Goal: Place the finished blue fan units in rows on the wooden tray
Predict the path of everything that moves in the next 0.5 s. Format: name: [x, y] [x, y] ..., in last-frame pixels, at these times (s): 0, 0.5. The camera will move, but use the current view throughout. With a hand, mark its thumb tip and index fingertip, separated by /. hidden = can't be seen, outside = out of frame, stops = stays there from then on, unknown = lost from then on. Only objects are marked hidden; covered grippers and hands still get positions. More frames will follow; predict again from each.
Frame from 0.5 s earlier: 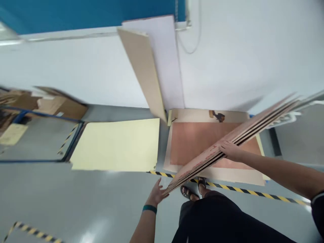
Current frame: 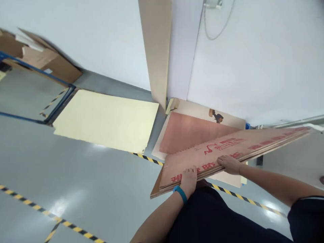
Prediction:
stack of plywood sheets with red print: [223, 154] [205, 159]
left hand: [195, 181]/[196, 168] [167, 176]/[171, 173]
right hand: [223, 166]/[219, 164] [199, 172]/[195, 168]

